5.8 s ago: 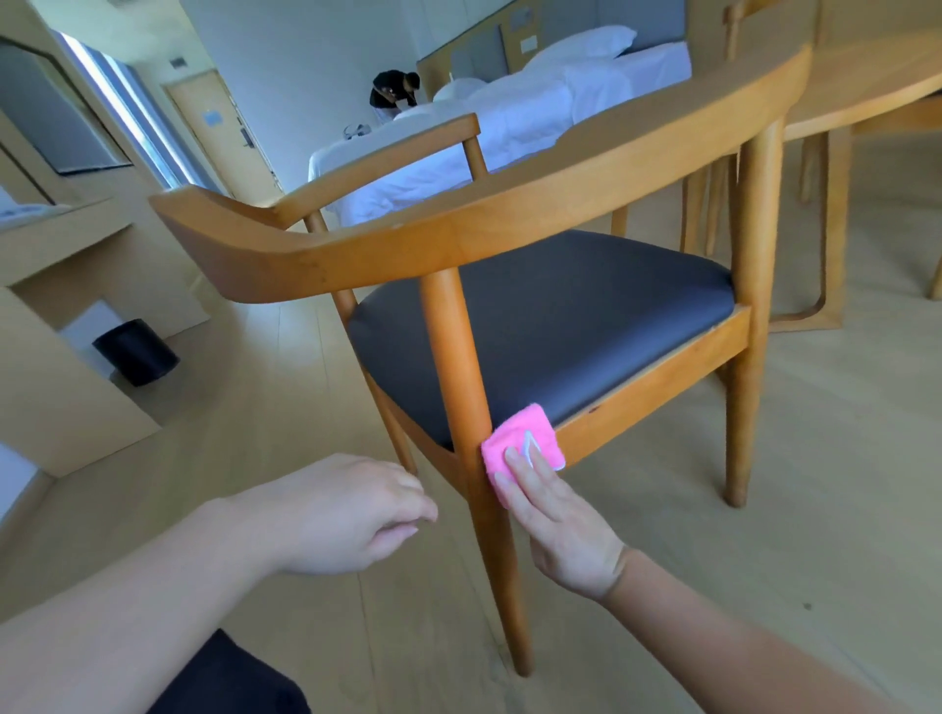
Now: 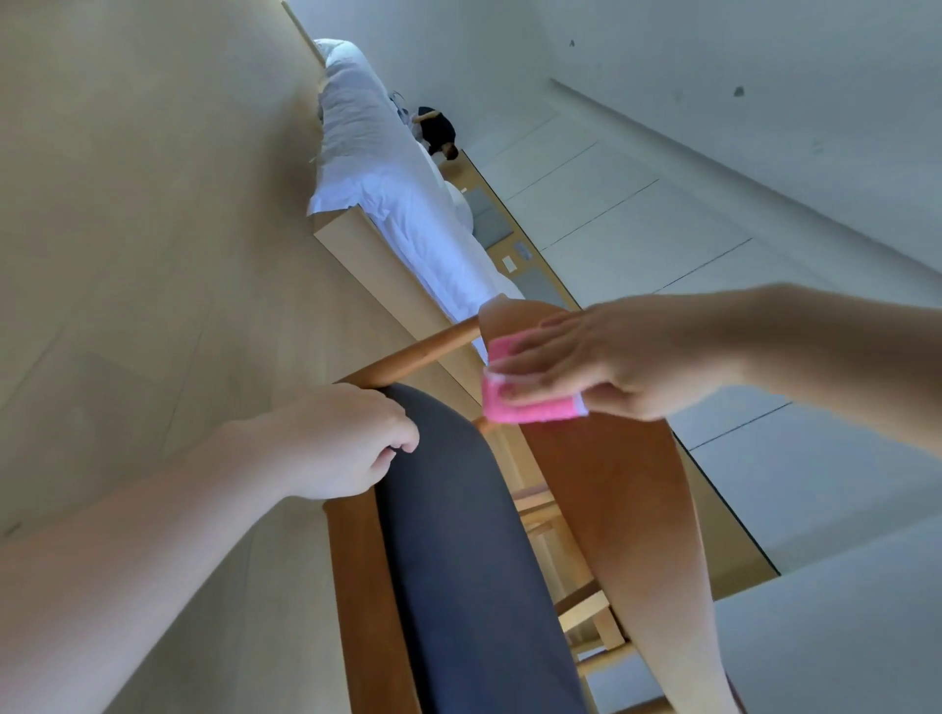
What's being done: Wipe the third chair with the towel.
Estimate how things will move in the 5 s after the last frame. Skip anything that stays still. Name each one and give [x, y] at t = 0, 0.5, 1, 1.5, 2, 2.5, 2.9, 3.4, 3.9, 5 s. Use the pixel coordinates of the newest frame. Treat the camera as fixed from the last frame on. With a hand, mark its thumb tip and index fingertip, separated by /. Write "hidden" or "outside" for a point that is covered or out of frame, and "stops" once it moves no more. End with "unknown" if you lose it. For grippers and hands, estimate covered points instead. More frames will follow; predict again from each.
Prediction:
pink folded towel: [530, 380] [512, 357] [569, 516] [638, 684] outside outside outside [351, 532] [331, 423] outside
right hand: [566, 388]/[494, 388] [538, 366]/[472, 371] [639, 572]/[553, 586] outside outside outside outside [362, 564]/[310, 538] [339, 447]/[306, 428] outside

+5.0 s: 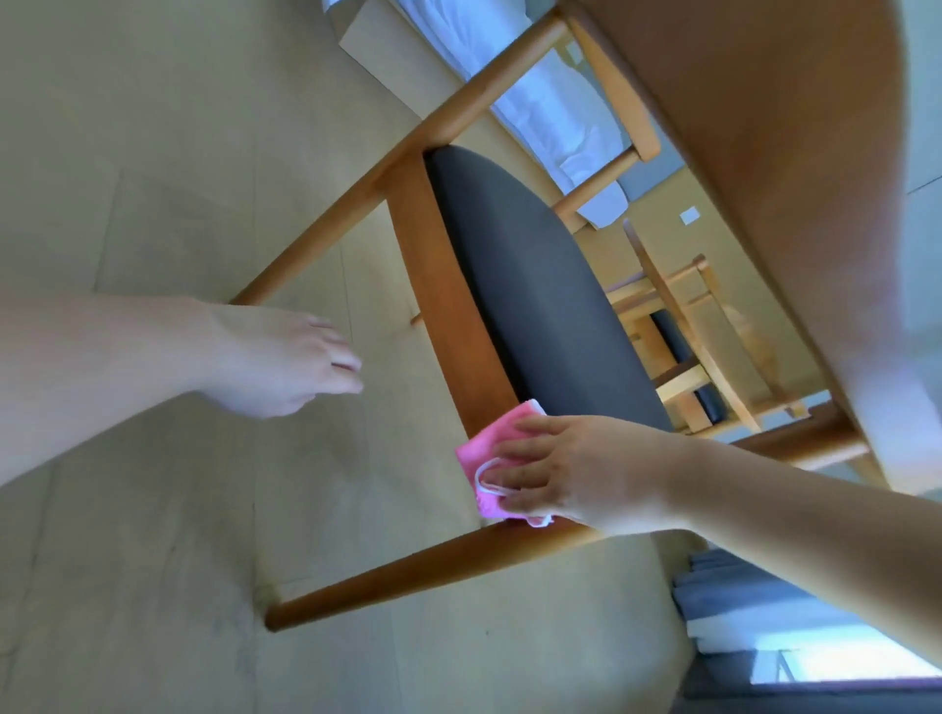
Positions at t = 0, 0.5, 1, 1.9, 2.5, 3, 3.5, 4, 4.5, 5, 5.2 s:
pink folded towel: [503, 462] [477, 398] [410, 246] [411, 242] [502, 465] [486, 510] [424, 374] outside hidden outside outside
right hand: [555, 506]/[489, 500] [511, 434]/[456, 430] [432, 270]/[397, 276] [437, 267]/[399, 283] [542, 522]/[486, 512] [521, 547]/[465, 504] [482, 408]/[453, 388] outside unknown

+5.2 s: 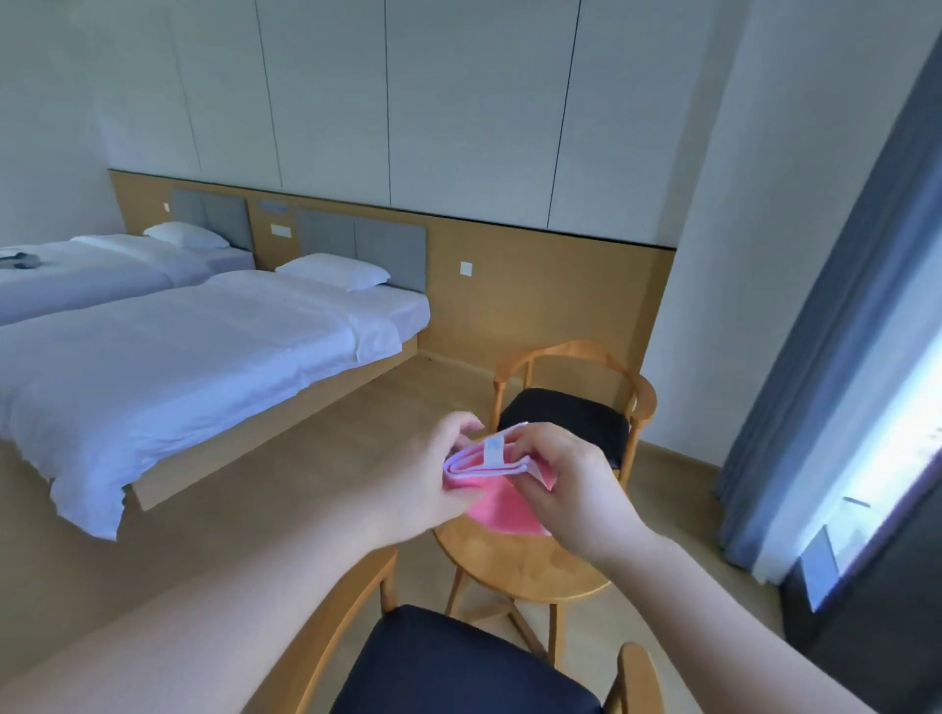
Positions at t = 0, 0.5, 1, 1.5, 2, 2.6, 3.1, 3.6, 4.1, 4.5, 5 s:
pink folded towel: [497, 483] [460, 484] [272, 697] [52, 693] [143, 463] [272, 450] [296, 475] [326, 607] [379, 630] [376, 648] outside
left hand: [483, 491]/[489, 434] [456, 475]/[469, 450] [279, 673]/[267, 663] [78, 657]/[68, 639] [151, 441]/[159, 452] [279, 426]/[274, 435] [301, 466]/[304, 469] [327, 576]/[334, 587] [353, 618]/[361, 627] [341, 640]/[345, 654] [318, 683]/[316, 704]
right hand: [521, 471]/[512, 463] [483, 492]/[478, 479] outside/[289, 701] outside/[48, 702] [148, 469]/[154, 465] [281, 460]/[294, 454] [287, 481]/[301, 473] [309, 625]/[322, 606] [365, 650]/[379, 625] [359, 670]/[376, 647] outside

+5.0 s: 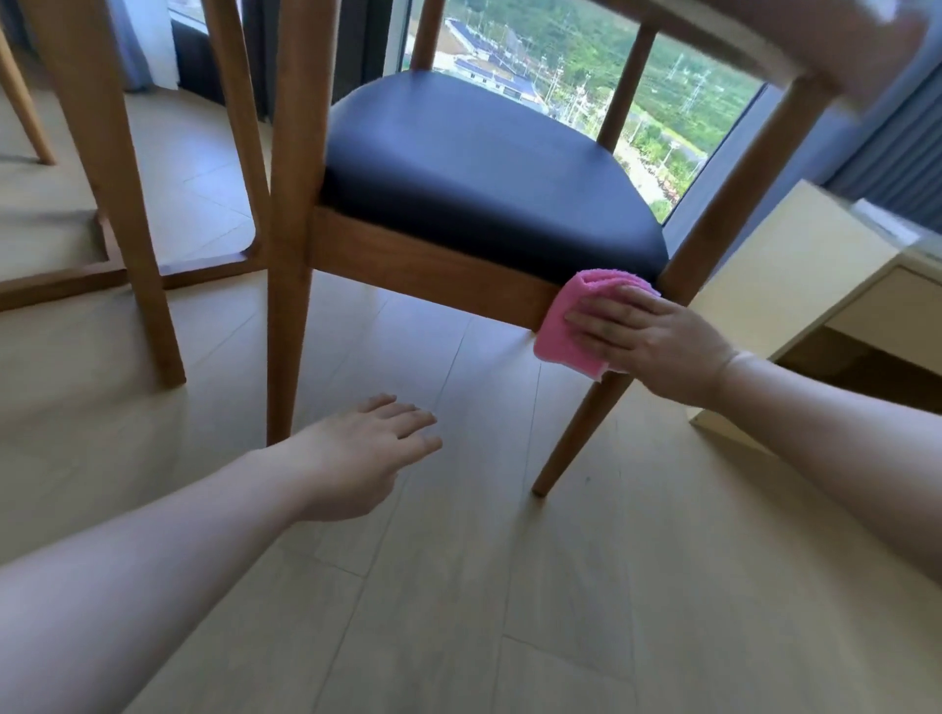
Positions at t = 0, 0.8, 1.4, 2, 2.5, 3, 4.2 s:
pink folded towel: [589, 321] [462, 287] [341, 248] [575, 328] [648, 315] [717, 173] [429, 252]
left hand: [402, 453]/[453, 419] [315, 447]/[372, 408] [292, 432]/[349, 389] [467, 427]/[521, 400] [518, 420]/[574, 400] [543, 365]/[603, 347] [316, 405]/[375, 368]
right hand: [631, 347]/[579, 327] [504, 320]/[450, 286] [384, 291]/[328, 254] [609, 364]/[566, 334] [684, 343]/[642, 308] [736, 209]/[720, 157] [465, 297]/[416, 263]

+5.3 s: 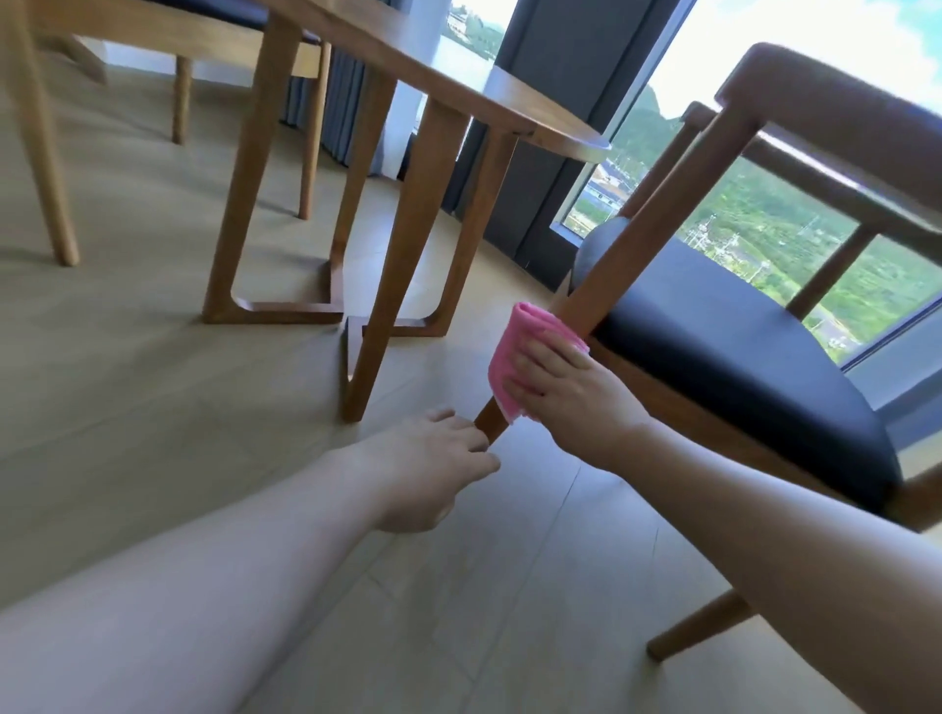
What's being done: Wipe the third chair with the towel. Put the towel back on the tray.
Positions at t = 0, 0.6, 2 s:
pink folded towel: [530, 358] [653, 190] hidden
left hand: [464, 474]/[509, 449] [504, 471]/[547, 453] unknown
right hand: [555, 407]/[507, 372] [685, 231]/[636, 217] unknown

